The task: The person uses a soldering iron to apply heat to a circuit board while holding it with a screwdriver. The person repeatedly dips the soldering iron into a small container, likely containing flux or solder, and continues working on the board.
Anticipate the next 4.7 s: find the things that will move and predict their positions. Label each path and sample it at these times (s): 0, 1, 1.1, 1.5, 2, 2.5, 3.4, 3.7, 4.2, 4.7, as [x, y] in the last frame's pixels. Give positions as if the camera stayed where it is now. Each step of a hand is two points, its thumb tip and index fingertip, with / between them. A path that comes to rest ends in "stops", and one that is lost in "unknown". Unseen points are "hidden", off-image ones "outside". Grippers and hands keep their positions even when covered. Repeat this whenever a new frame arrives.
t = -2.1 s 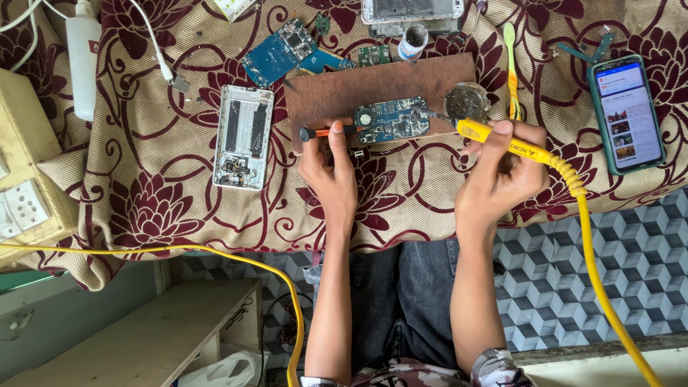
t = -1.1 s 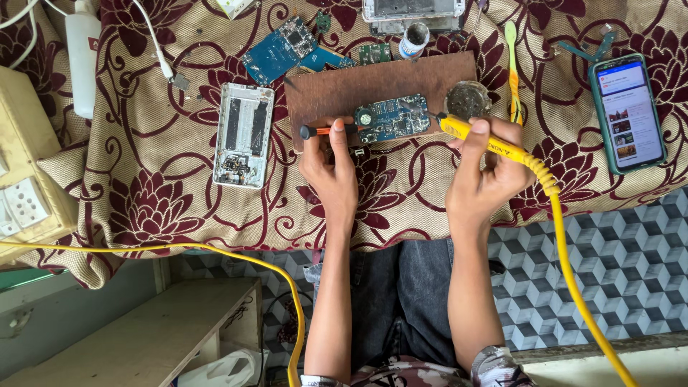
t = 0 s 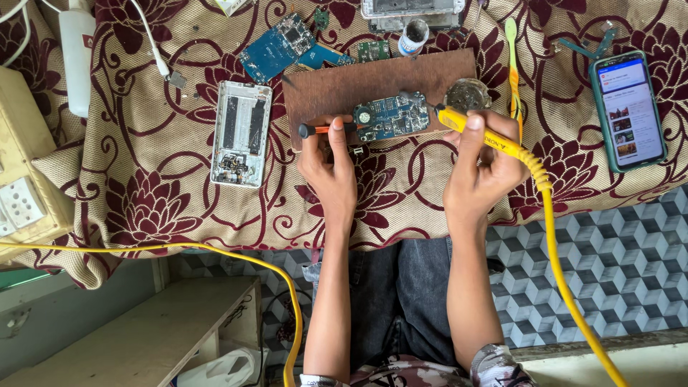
yellow soldering iron: [470, 127] [474, 134] [478, 136] [491, 133] [488, 128] [478, 129] [471, 134] [474, 133] [472, 135] [465, 138]
right hand: [474, 118]/[470, 116] [481, 124]/[476, 124] [485, 125]/[481, 127] [503, 121]/[496, 123] [497, 120]/[492, 118] [485, 123]/[479, 117] [477, 126]/[469, 123] [481, 126]/[473, 122] [478, 127]/[469, 125] [470, 132]/[462, 128]

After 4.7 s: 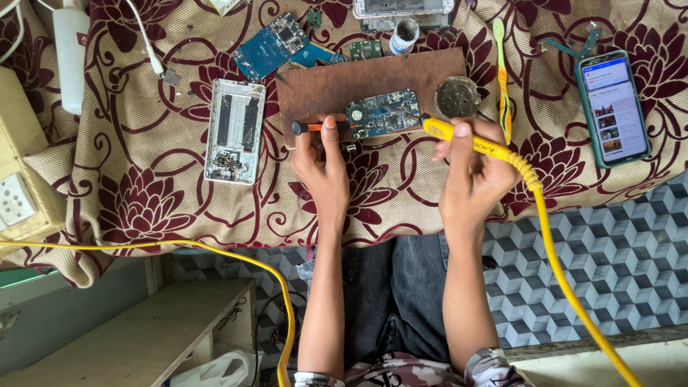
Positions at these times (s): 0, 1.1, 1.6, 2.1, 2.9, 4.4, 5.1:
yellow soldering iron: [456, 134] [454, 135] [444, 137] [439, 136] [439, 135] [435, 140] [433, 139]
right hand: [461, 129]/[453, 125] [460, 128]/[452, 124] [449, 132]/[442, 128] [443, 133]/[438, 125] [444, 133]/[439, 125] [436, 136]/[434, 129] [435, 135]/[431, 127]

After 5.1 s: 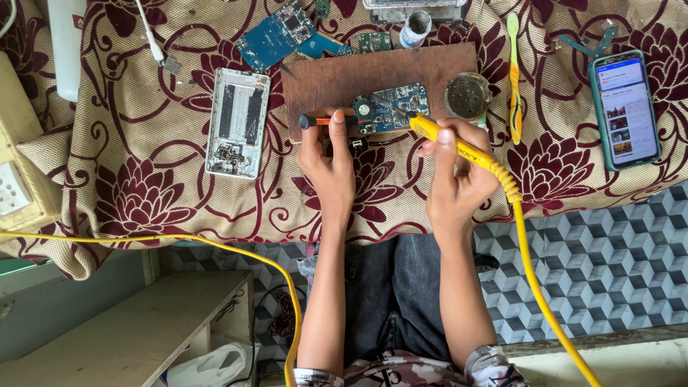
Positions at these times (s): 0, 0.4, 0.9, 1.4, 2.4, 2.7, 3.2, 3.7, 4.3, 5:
yellow soldering iron: [441, 137] [448, 137] [484, 131] [503, 54] [516, 94] [516, 116] [504, 127] [478, 129] [477, 132] [470, 135]
right hand: [444, 132]/[439, 124] [451, 132]/[446, 126] [496, 128]/[491, 118] [515, 52]/[502, 44] [526, 96]/[524, 78] [535, 111]/[518, 111] [525, 117]/[509, 119] [490, 118]/[475, 121] [489, 122]/[473, 125] [481, 127]/[465, 128]

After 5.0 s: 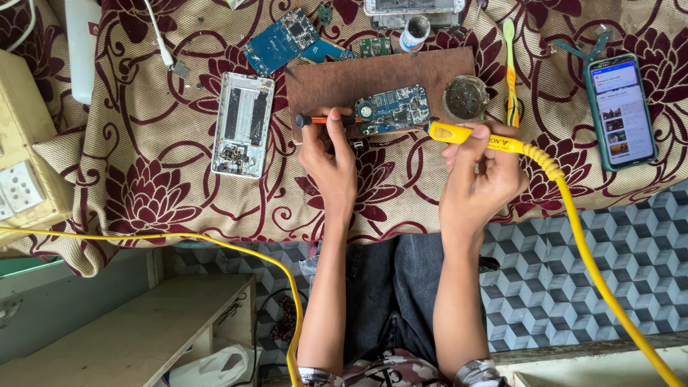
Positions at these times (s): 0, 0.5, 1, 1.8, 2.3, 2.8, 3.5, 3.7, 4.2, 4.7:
yellow soldering iron: [468, 135] [467, 137] [464, 138] [463, 138] [459, 139] [465, 141] [466, 141] [464, 140] [498, 41] [530, 72]
right hand: [478, 127]/[464, 129] [477, 128]/[462, 130] [476, 129]/[462, 132] [475, 131]/[462, 129] [472, 131]/[460, 130] [478, 132]/[465, 135] [480, 132]/[465, 135] [476, 132]/[463, 137] [511, 35]/[500, 36] [551, 75]/[538, 63]

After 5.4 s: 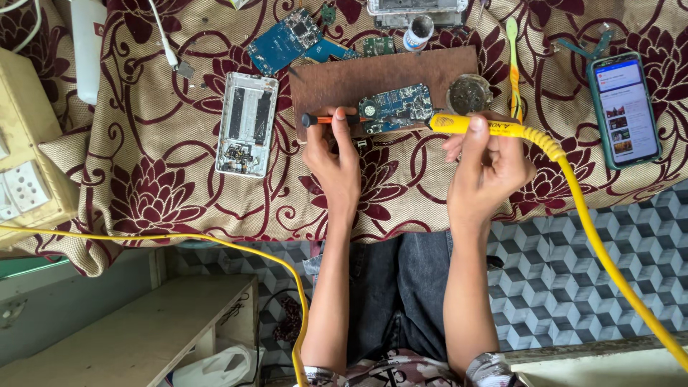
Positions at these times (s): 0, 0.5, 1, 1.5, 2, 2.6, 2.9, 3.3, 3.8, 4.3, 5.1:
yellow soldering iron: [468, 125] [463, 130] [463, 133] [461, 134] [456, 124] [463, 78] [467, 72] [472, 89] [472, 100] [473, 112] [465, 118]
right hand: [477, 120]/[468, 118] [471, 125]/[464, 124] [472, 126]/[463, 130] [469, 128]/[461, 132] [456, 113]/[458, 119] [459, 70]/[467, 57] [456, 35]/[476, 70] [484, 61]/[482, 85] [484, 70]/[478, 93] [486, 85]/[479, 108] [476, 94]/[471, 111]

